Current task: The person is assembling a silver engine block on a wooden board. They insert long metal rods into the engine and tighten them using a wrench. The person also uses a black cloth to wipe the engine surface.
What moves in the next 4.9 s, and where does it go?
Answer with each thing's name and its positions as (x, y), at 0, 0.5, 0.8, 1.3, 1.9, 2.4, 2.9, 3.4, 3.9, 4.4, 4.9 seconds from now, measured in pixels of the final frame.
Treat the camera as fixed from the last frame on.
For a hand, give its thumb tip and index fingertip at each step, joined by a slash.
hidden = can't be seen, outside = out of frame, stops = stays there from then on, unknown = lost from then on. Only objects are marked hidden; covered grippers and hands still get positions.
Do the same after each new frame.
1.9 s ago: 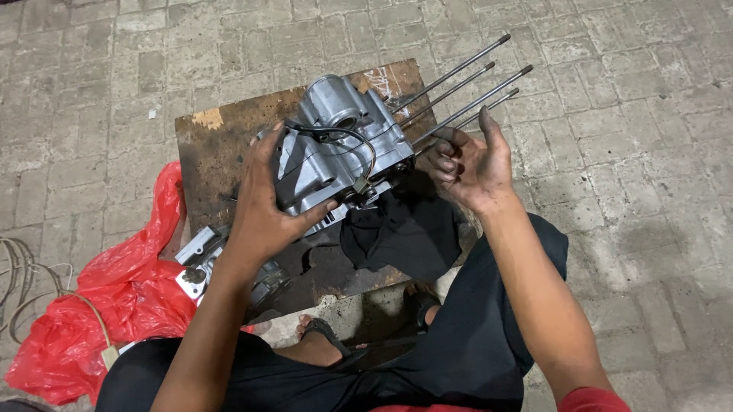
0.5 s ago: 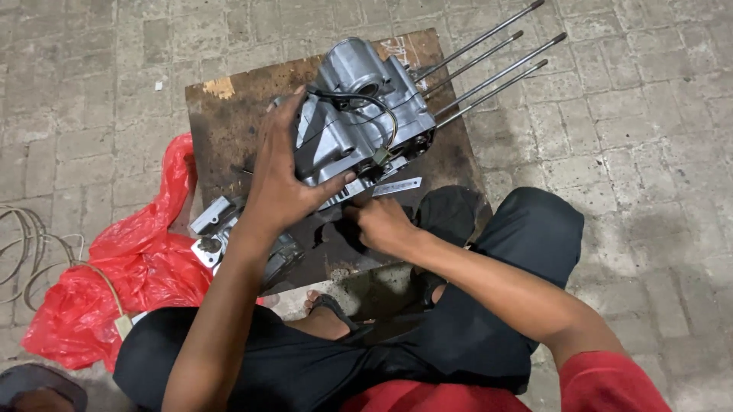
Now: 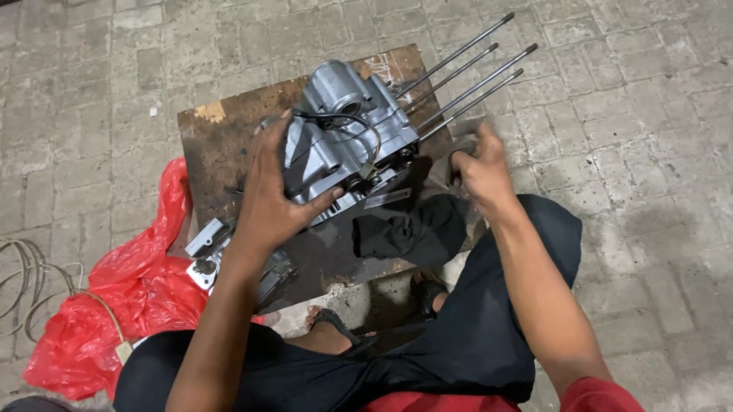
dark brown piece of sandpaper: (450, 169) (441, 157) (434, 158) (445, 128) (433, 126) (434, 122) (448, 102) (442, 134) (440, 135) (445, 114) (443, 120)
left hand: (341, 194)/(287, 115) (339, 194)/(289, 118) (340, 194)/(288, 116) (341, 194)/(289, 116) (338, 195)/(288, 116) (339, 195)/(287, 117) (340, 195)/(287, 117) (338, 192)/(301, 121) stops
right hand: (457, 155)/(454, 138) (453, 150)/(429, 118) (443, 156)/(426, 127) (438, 131)/(441, 122) (443, 144)/(428, 131) (475, 117)/(445, 90) (496, 115)/(471, 89) (486, 135)/(459, 140) (480, 135)/(451, 113) (501, 129)/(474, 99) (501, 121)/(475, 100)

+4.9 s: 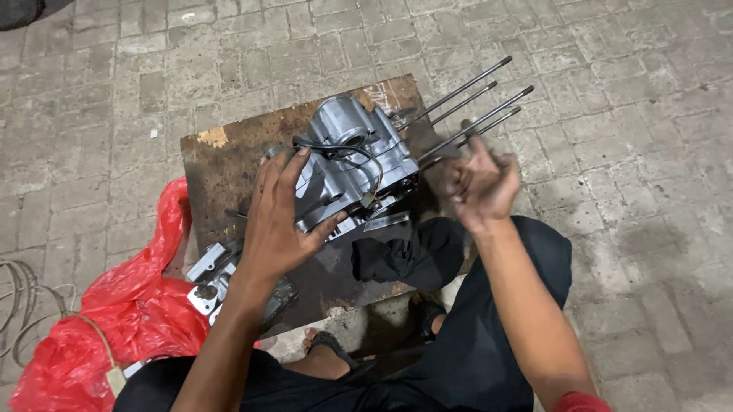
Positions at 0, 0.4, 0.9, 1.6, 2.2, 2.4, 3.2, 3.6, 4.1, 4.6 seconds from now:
black cloth: (409, 255) (409, 255) (409, 255) (409, 255) (409, 255) (403, 254) (431, 178) (459, 146) (397, 258) (397, 258)
dark brown piece of sandpaper: (443, 152) (453, 160) (436, 179) (452, 185) hidden hidden hidden hidden (441, 215) (446, 187)
right hand: (497, 151)/(472, 130) (469, 152)/(477, 134) (436, 190)/(414, 149) (452, 182)/(430, 143) (401, 263)/(390, 247) (392, 270)/(390, 259) (439, 157)/(434, 144) (494, 130)/(485, 155) (430, 198)/(424, 175) (448, 182)/(422, 150)

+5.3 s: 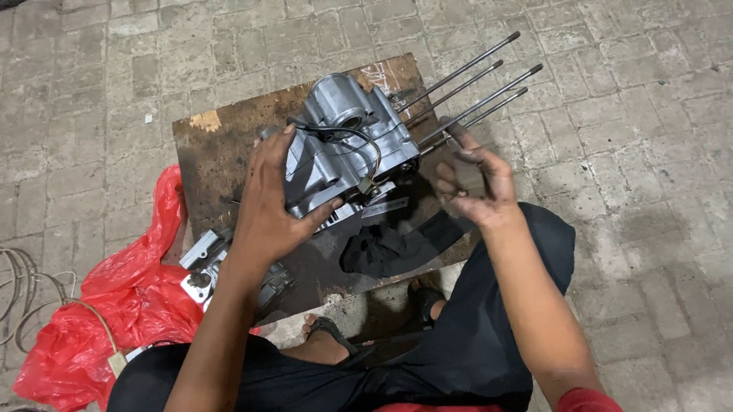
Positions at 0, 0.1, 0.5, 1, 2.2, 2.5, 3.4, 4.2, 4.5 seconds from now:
dark brown piece of sandpaper: (464, 169) (448, 173) (472, 158) (470, 138) (438, 143) (434, 147) (453, 141) (432, 157) (449, 147)
right hand: (459, 157)/(442, 120) (446, 168)/(429, 131) (472, 149)/(456, 112) (453, 129)/(467, 118) (539, 118)/(476, 122) (511, 123)/(446, 134) (537, 135)/(487, 162) (498, 156)/(461, 177) (536, 123)/(477, 149)

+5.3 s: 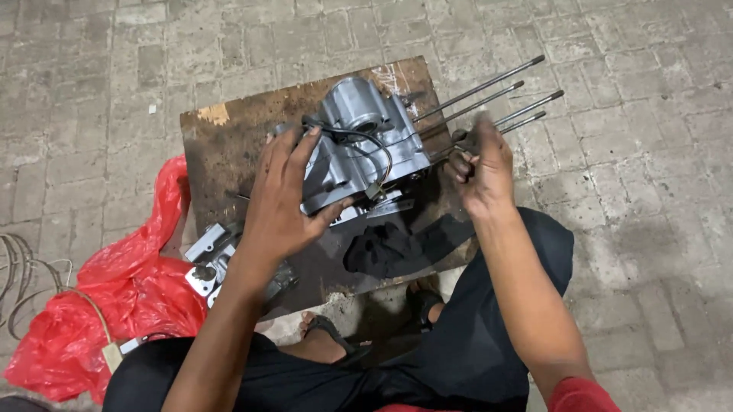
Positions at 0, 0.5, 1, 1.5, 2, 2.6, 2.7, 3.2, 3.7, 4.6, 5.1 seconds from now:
dark brown piece of sandpaper: (465, 145) (449, 158) (447, 155) (447, 158) (463, 157) (451, 155) (445, 164) (447, 177) (446, 177) (446, 167) (448, 175)
right hand: (479, 119)/(471, 134) (444, 157)/(439, 178) (443, 155)/(439, 183) (451, 160)/(441, 163) (456, 154)/(457, 160) (463, 157)/(444, 151) (459, 168)/(448, 178) (467, 185)/(451, 181) (462, 182)/(449, 181) (446, 161)/(455, 171) (443, 169)/(464, 177)

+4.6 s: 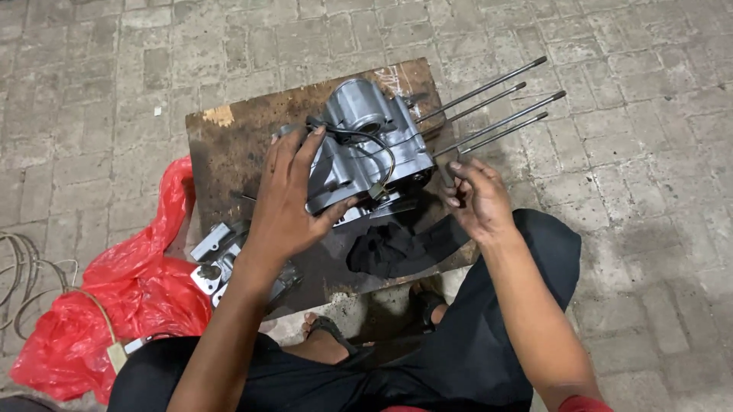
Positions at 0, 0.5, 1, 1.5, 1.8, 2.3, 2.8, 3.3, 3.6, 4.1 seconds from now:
dark brown piece of sandpaper: (449, 168) (451, 176) (464, 160) (471, 169) (447, 183) (443, 183) (447, 175) (462, 177) (454, 188) (467, 184)
right hand: (450, 162)/(458, 172) (446, 171)/(467, 178) (453, 154)/(463, 165) (457, 160)/(465, 164) (430, 190)/(442, 174) (442, 176)/(444, 172) (443, 158)/(438, 161) (457, 164)/(461, 163) (455, 168)/(457, 159) (474, 153)/(473, 154)

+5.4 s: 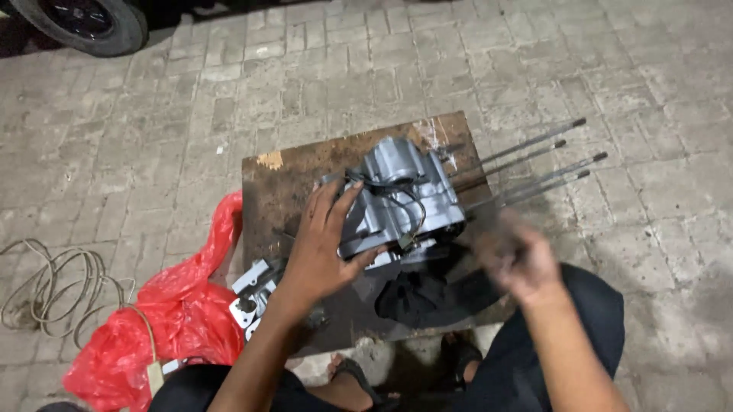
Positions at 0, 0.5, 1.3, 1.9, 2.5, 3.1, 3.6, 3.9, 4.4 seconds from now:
dark brown piece of sandpaper: (493, 235) (482, 243) (518, 239) (483, 236) (500, 235) (496, 233) (517, 232) (557, 217) (487, 226)
left hand: (382, 253)/(360, 185) (436, 277)/(457, 219) (483, 210)/(497, 194) (473, 206)/(489, 192) (475, 206)/(492, 190) (472, 206)/(491, 188) (485, 202)/(492, 186) (487, 182)/(493, 173) (470, 209)/(449, 168)
right hand: (503, 219)/(507, 213) (485, 228)/(488, 228) (523, 224)/(534, 232) (484, 225)/(484, 220) (508, 222)/(513, 226) (503, 216)/(510, 227) (520, 210)/(527, 219) (560, 215)/(562, 209) (471, 217)/(470, 230)

